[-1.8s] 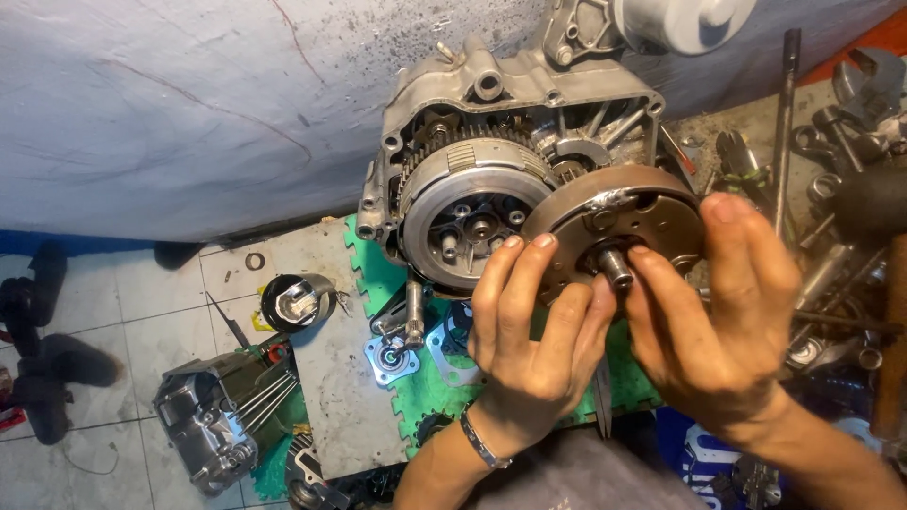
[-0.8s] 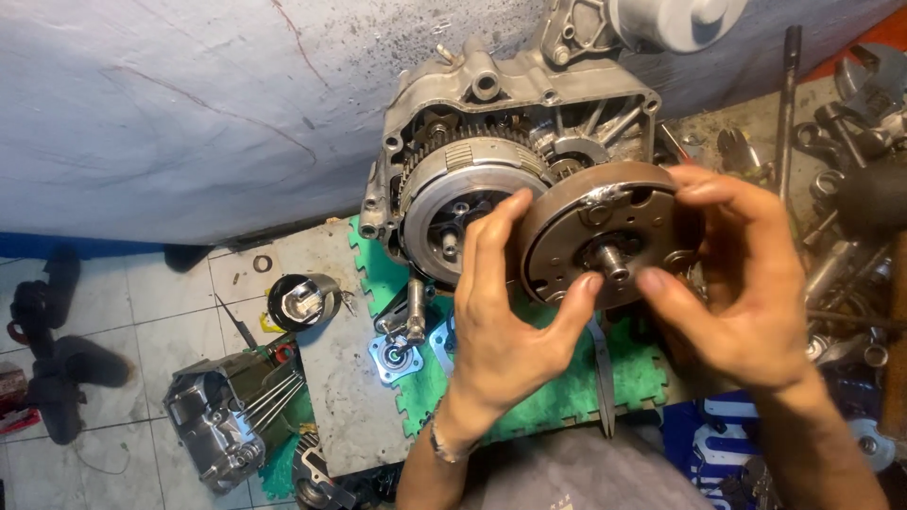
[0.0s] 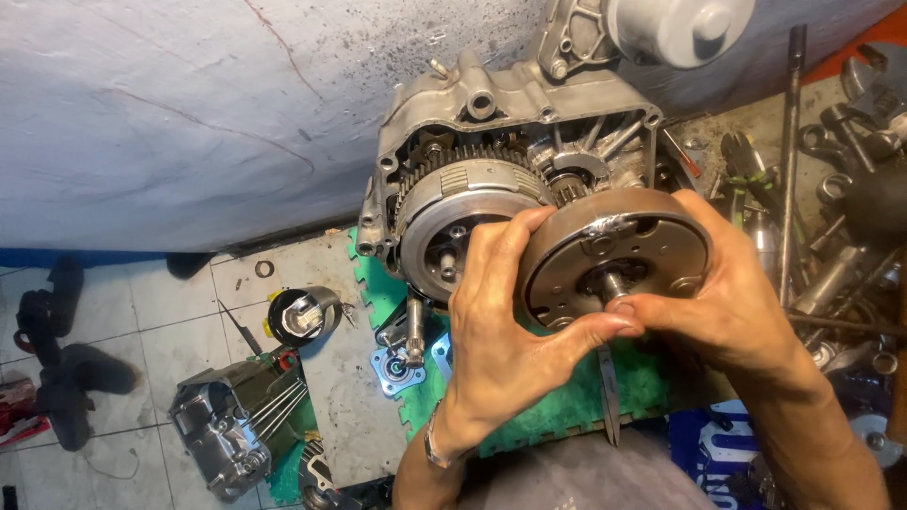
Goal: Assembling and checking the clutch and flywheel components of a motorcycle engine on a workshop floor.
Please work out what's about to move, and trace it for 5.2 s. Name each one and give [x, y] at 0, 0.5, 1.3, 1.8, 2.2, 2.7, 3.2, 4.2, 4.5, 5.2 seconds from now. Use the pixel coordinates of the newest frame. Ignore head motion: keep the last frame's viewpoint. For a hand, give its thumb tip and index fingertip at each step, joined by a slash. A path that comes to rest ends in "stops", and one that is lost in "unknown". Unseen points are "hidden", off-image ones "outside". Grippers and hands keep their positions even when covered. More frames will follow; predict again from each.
brown round centrifugal clutch drum: [615, 262] [615, 261] [608, 273] [595, 262] [606, 267] [610, 256] [594, 263] [595, 265] [600, 259] [611, 287]
silver geared clutch basket: [468, 224] [468, 224] [477, 226] [468, 240] [481, 235] [466, 233] [469, 235] [469, 235] [469, 235] [483, 242]
left hand: [633, 324]/[540, 217] [484, 225]/[403, 136] [473, 217]/[437, 137] [359, 436]/[350, 433] [484, 328]/[474, 310] [475, 315]/[454, 269] [433, 370]/[414, 344] [453, 334]/[430, 306] [397, 326]/[365, 299] [498, 240]/[430, 140]
right hand: [624, 308]/[623, 217] [621, 315]/[619, 213] [629, 312]/[622, 229] [599, 294]/[550, 156] [601, 276]/[553, 182] [625, 298]/[570, 193] [609, 283]/[555, 195] [625, 296]/[554, 184] [612, 285]/[559, 186] [599, 272]/[587, 209]

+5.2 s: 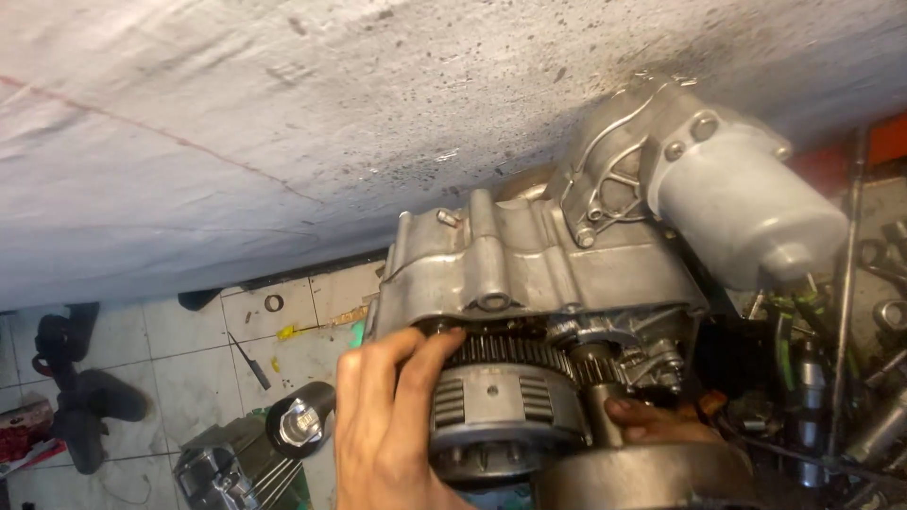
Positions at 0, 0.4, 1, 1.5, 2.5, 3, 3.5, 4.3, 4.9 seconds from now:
brown round centrifugal clutch drum: [645, 482] [651, 478] [663, 455] [648, 446] [653, 442] [661, 462] [666, 444] [646, 465] [662, 443]
silver geared clutch basket: [503, 408] [501, 406] [502, 387] [509, 376] [509, 383] [510, 389] [513, 375] [508, 373] [522, 370]
left hand: [523, 463]/[451, 335] [540, 475]/[443, 326] [534, 500]/[445, 333] [523, 454]/[454, 328] [527, 458]/[456, 337] [530, 435]/[461, 311] outside [484, 462]/[470, 406] [481, 433]/[489, 393]
right hand: [632, 462]/[622, 362] [665, 461]/[645, 407] [690, 502]/[652, 404] outside/[660, 369] outside/[674, 406] [701, 471]/[690, 414] [693, 499]/[664, 406] outside/[643, 408] [688, 484]/[650, 390]

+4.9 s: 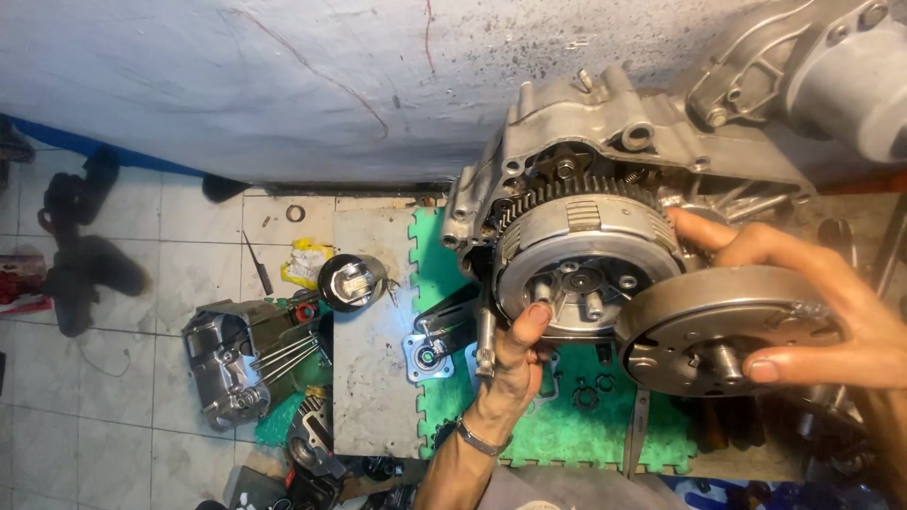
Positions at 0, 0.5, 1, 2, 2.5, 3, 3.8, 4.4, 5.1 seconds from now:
brown round centrifugal clutch drum: [727, 333] [720, 344] [724, 335] [723, 334] [727, 322] [733, 341] [729, 336] [716, 339] [710, 339]
silver geared clutch basket: [588, 264] [570, 276] [578, 265] [585, 263] [579, 249] [595, 268] [592, 264] [588, 267] [593, 272]
left hand: [540, 311]/[543, 289] [525, 325]/[525, 306] [530, 319]/[530, 282] [533, 313]/[528, 275] [519, 317]/[524, 299] [532, 316]/[523, 264] [530, 308]/[528, 279] [529, 317]/[522, 287] [528, 317]/[533, 304]
right hand: [752, 365]/[720, 288] [746, 389]/[704, 292] [710, 385]/[756, 276] [700, 374]/[811, 285] [698, 361]/[843, 286] [718, 385]/[871, 319] [756, 386]/[824, 356] [720, 393]/[738, 286] [784, 377]/[784, 278]

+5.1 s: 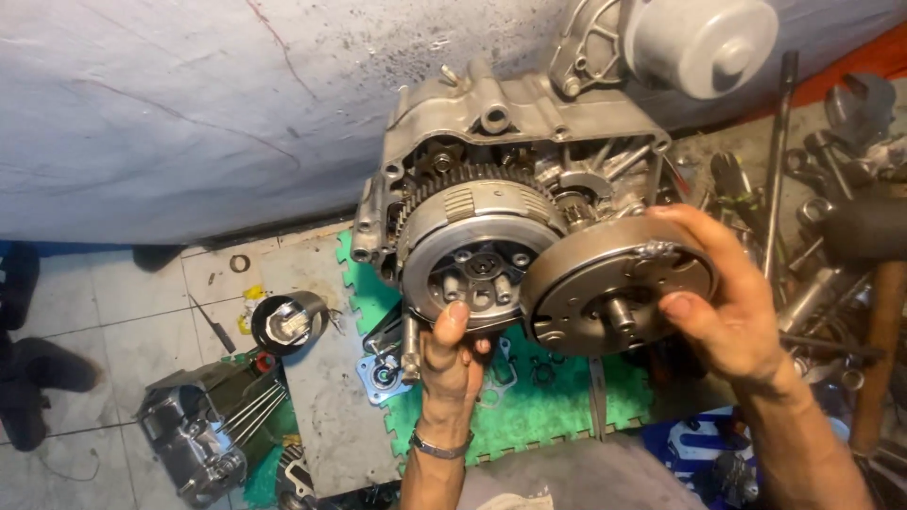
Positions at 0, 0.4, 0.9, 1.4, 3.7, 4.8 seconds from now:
brown round centrifugal clutch drum: [619, 286] [620, 289] [622, 267] [622, 267] [645, 239] [616, 242]
silver geared clutch basket: [480, 251] [505, 266] [489, 292] [481, 281] stops
large steel scissors with black handles: [597, 397] [597, 397] [597, 397] [594, 377] hidden hidden
orange-handled pliers: hidden [682, 383] [698, 344] [745, 286] [763, 296] [763, 296]
left hand: [460, 307]/[467, 293] [458, 307]/[470, 295] [476, 338]/[476, 315] [598, 437]/[594, 429] [688, 346]/[654, 208] [607, 297]/[620, 257]
right hand: [673, 305]/[659, 214] [674, 322]/[690, 256] [681, 351]/[699, 332] [669, 309]/[672, 280] unknown

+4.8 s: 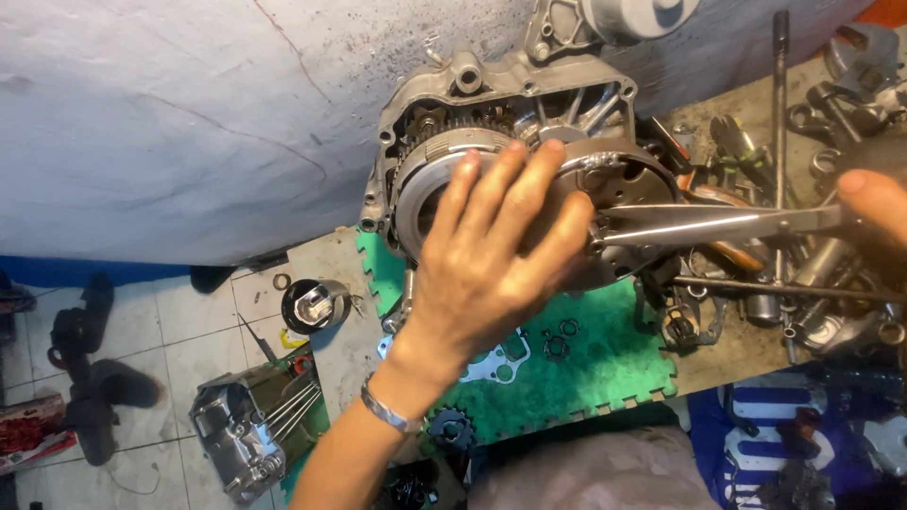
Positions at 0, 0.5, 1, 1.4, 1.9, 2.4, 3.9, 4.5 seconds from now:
brown round centrifugal clutch drum: [602, 210] [605, 211] [592, 235] [592, 235] [598, 226] [597, 246] [593, 239] [594, 402]
silver geared clutch basket: [453, 191] [453, 191] [453, 191] [453, 191] [453, 191] [453, 191] [449, 219] [513, 135]
large steel scissors with black handles: hidden hidden [766, 346] [621, 362] [614, 357] [614, 357] [614, 357] hidden
left hand: [582, 243]/[584, 200] [577, 261]/[583, 220] [597, 403]/[576, 378] [568, 409]/[571, 371] [546, 263]/[499, 211] [462, 249]/[411, 195] [467, 188]/[439, 138] [512, 203]/[460, 153]

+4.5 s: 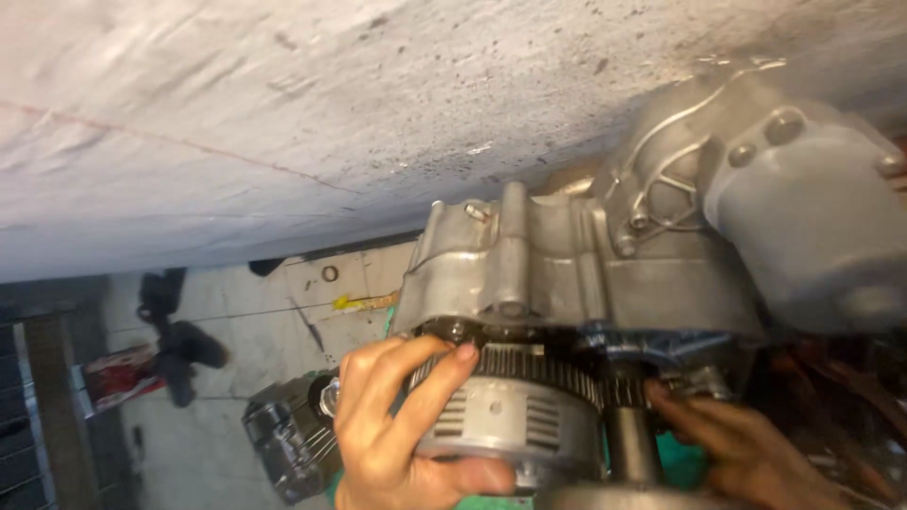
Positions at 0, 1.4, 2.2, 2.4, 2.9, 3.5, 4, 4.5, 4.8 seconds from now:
brown round centrifugal clutch drum: [631, 499] hidden hidden hidden hidden [585, 507] outside stops
silver geared clutch basket: [510, 418] [490, 407] [489, 402] [484, 405] [490, 392] [487, 421] [470, 392] [487, 372] [493, 391]
motorcycle engine crankcase with starter motor: [567, 290] [567, 290] [567, 290] [567, 290] [567, 290] [567, 290] [536, 275] [564, 235] [548, 297]
left hand: [510, 471]/[459, 347] [510, 468]/[459, 359] [510, 464]/[454, 352] [503, 464]/[453, 355] [517, 443]/[457, 343] [485, 460]/[427, 354] [473, 462]/[365, 376] [408, 460]/[372, 380] [377, 452]/[389, 405]
right hand: [692, 451]/[657, 390] [666, 469]/[628, 415] [717, 475]/[707, 479] [808, 473]/[791, 463] [822, 504]/[793, 459] [674, 490]/[635, 444] [709, 330]/[714, 283] [690, 303]/[753, 328] [663, 338]/[739, 373]

